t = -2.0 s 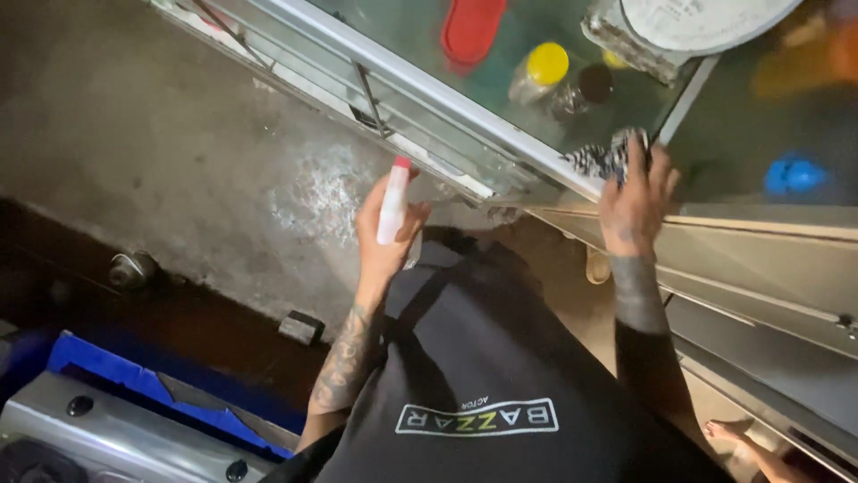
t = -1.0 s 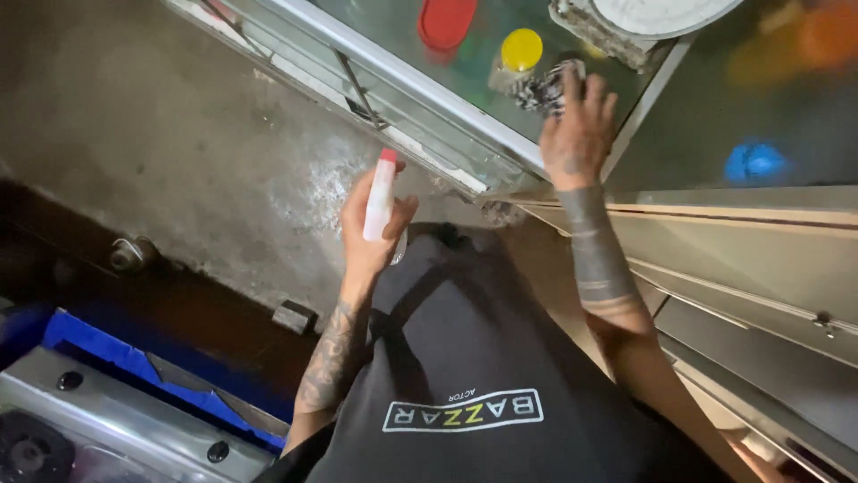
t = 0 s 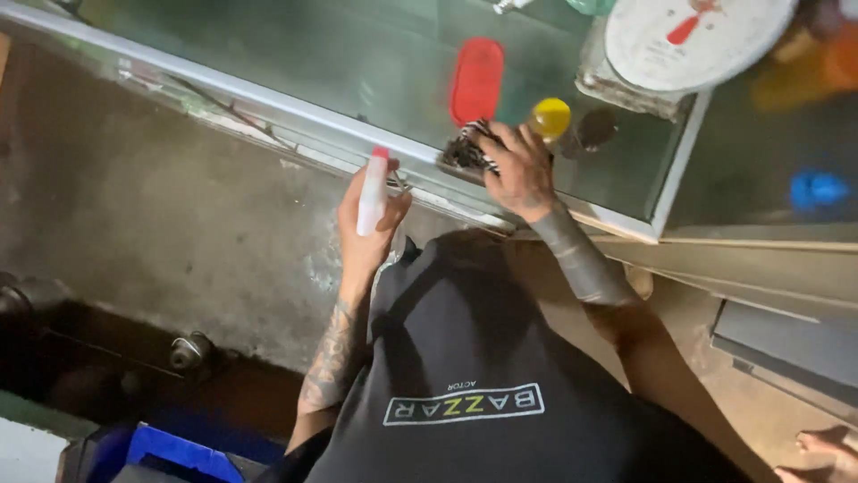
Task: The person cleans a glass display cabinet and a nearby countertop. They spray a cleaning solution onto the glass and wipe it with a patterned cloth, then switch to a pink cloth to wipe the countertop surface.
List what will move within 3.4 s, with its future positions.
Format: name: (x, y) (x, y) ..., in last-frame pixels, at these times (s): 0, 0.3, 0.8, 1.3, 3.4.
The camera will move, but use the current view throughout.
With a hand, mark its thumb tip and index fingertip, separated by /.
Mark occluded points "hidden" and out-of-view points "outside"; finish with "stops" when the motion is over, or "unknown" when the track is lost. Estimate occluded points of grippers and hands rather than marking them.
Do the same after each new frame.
white spray bottle with red nozzle: (373, 197) (310, 178) (239, 159) (254, 119) outside
black-and-white patterned cloth: (468, 148) (447, 108) (359, 35) (363, 102) outside
left hand: (404, 199)/(389, 164) (341, 178)/(326, 144) (268, 154)/(246, 123) (292, 119)/(271, 83) outside
right hand: (491, 164)/(479, 132) (462, 123)/(445, 88) (377, 42)/(353, 4) (384, 117)/(370, 93) outside

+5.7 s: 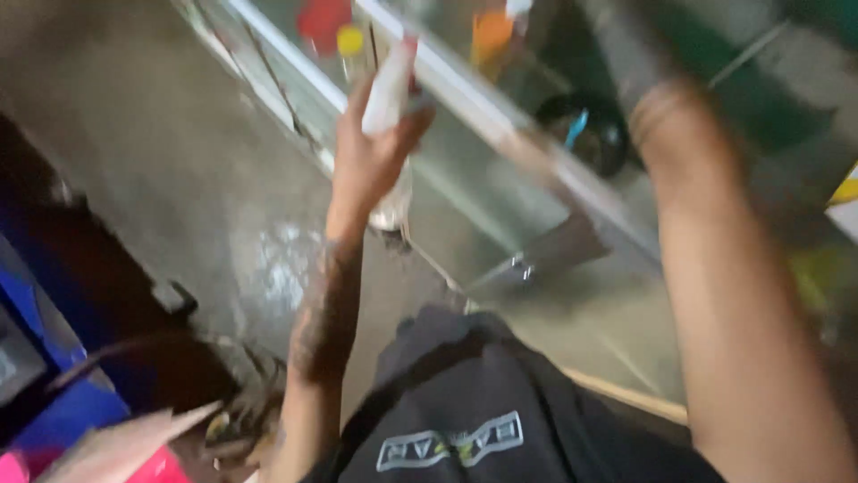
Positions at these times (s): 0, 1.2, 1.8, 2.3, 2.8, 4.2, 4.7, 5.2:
white spray bottle with red nozzle: (389, 101) (382, 104) (376, 113) (377, 126) (398, 137) (385, 201) (370, 200) (371, 188)
black-and-white patterned cloth: hidden outside outside outside (443, 50) (451, 55) outside outside
left hand: (427, 105)/(416, 76) (425, 96)/(395, 65) (419, 111)/(400, 91) (421, 127)/(401, 102) (433, 143)/(415, 113) (421, 208)/(386, 153) (401, 205)/(381, 165) (403, 193)/(382, 151)
right hand: (438, 47)/(437, 24) outside outside outside (473, 47)/(450, 24) (488, 58)/(458, 29) outside outside

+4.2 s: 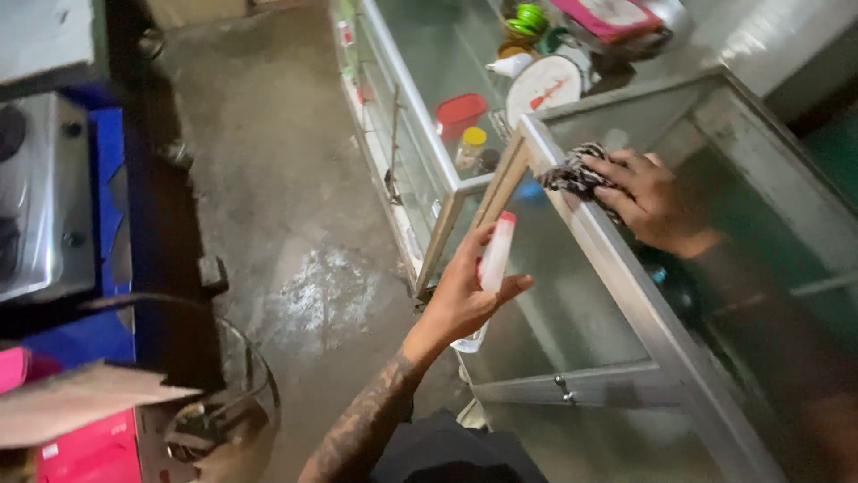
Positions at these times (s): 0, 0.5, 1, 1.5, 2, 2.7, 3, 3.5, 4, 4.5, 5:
white spray bottle with red nozzle: (495, 260) (483, 254) (489, 246) (487, 228) (451, 252) (465, 253) (478, 247) (502, 277) (563, 285) (580, 287) (600, 288)
black-and-white patterned cloth: (579, 170) (713, 106) (688, 96) (547, 145) (761, 125) (804, 155) (612, 212) (814, 175) (809, 238) (713, 300) (756, 385)
left hand: (529, 278)/(508, 224) (512, 268)/(500, 231) (520, 260)/(505, 221) (518, 247)/(498, 201) (478, 267)/(466, 227) (489, 275)/(484, 233) (502, 267)/(498, 229) (526, 301)/(529, 258) (588, 317)/(575, 294) (606, 321)/(586, 299) (625, 322)/(602, 301)
right hand: (610, 184)/(594, 154) (720, 129)/(719, 112) (704, 101)/(698, 81) (571, 166)/(553, 143) (771, 143)/(772, 120) (812, 177)/(817, 150) (643, 242)/(625, 205) (810, 201)/(820, 167) (822, 277)/(821, 236) (760, 354)/(744, 306) (779, 453)/(768, 395)

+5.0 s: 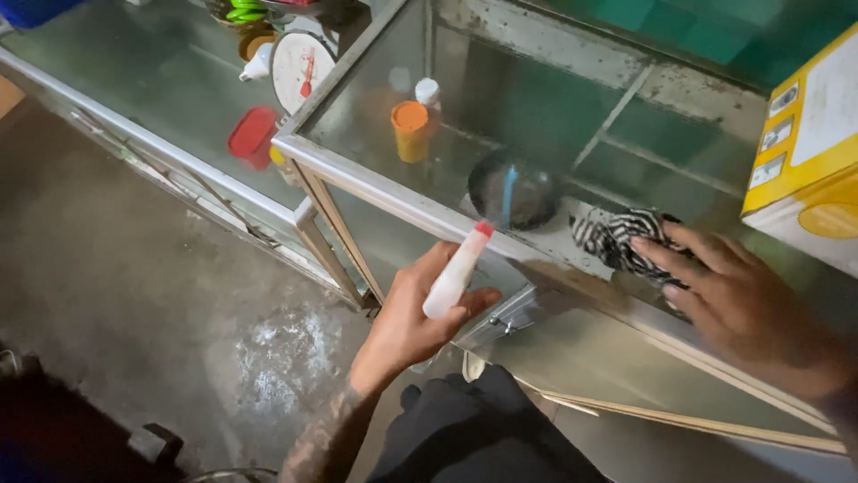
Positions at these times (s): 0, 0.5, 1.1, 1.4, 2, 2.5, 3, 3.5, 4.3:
white spray bottle with red nozzle: (454, 275) (447, 278) (391, 310) (362, 314) (349, 299) (332, 314) (374, 326) (415, 361) (440, 453)
black-and-white patterned cloth: (627, 241) (565, 217) (498, 198) (631, 62) (427, 13) (309, 141) (394, 44) outside (546, 55)
left hand: (493, 292)/(464, 285) (490, 295)/(474, 248) (432, 322)/(428, 285) (399, 325)/(396, 286) (384, 301)/(372, 264) (374, 303)/(358, 272) (415, 311)/(394, 282) (456, 351)/(428, 311) (491, 455)/(454, 391)
right hand: (671, 287)/(639, 243) (611, 232)/(576, 210) (542, 208)/(515, 184) (647, 71)/(640, 49) (446, 14)/(436, 2) (351, 136)/(312, 125) (420, 62)/(395, 41) (523, 12)/outside (562, 67)/(551, 36)

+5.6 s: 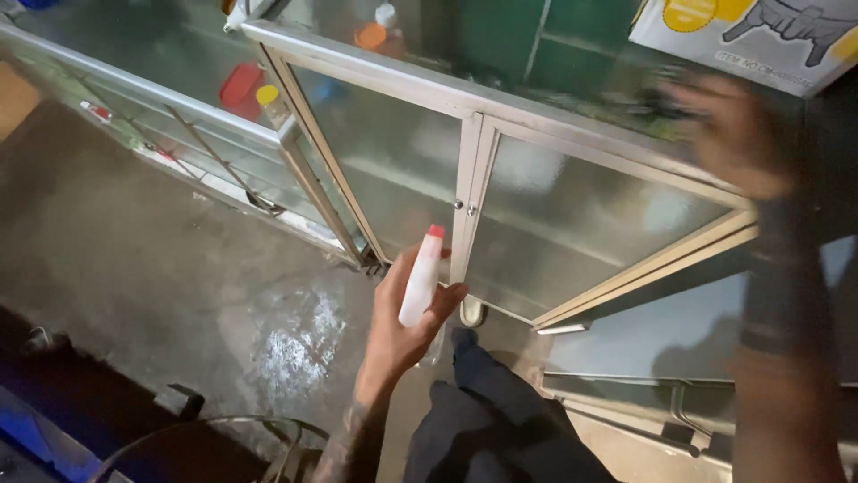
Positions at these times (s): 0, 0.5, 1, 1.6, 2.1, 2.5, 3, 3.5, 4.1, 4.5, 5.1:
white spray bottle with red nozzle: (421, 282) (419, 259) (428, 228) (369, 209) (420, 147) (385, 152) (398, 142) (374, 137) (338, 153) (327, 136) (283, 145)
black-and-white patterned cloth: (657, 103) (559, 67) outside outside (466, 6) outside outside outside outside outside outside
left hand: (460, 285)/(449, 249) (455, 264)/(445, 237) (458, 233)/(447, 207) (405, 204)/(390, 184) (452, 147)/(436, 119) (420, 145)/(396, 123) (432, 135)/(408, 117) (403, 121)/(376, 107) (362, 132)/(339, 129) (350, 121)/(330, 113) (307, 134)/(282, 123)
right hand: (692, 123)/(665, 88) (582, 88)/(568, 54) (608, 20)/outside outside (494, 8)/outside outside outside (401, 11)/outside outside outside outside

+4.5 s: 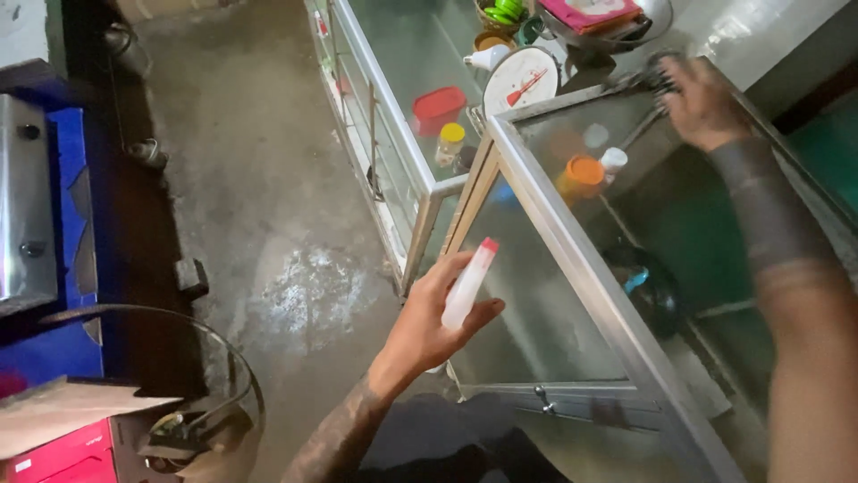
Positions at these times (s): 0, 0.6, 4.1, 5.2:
white spray bottle with red nozzle: (466, 287) (422, 256) outside outside
black-and-white patterned cloth: (650, 78) (565, 115) outside outside
left hand: (500, 301)/(487, 261) (450, 271)/(437, 232) outside outside
right hand: (664, 97)/(658, 62) (602, 145)/(582, 108) outside outside

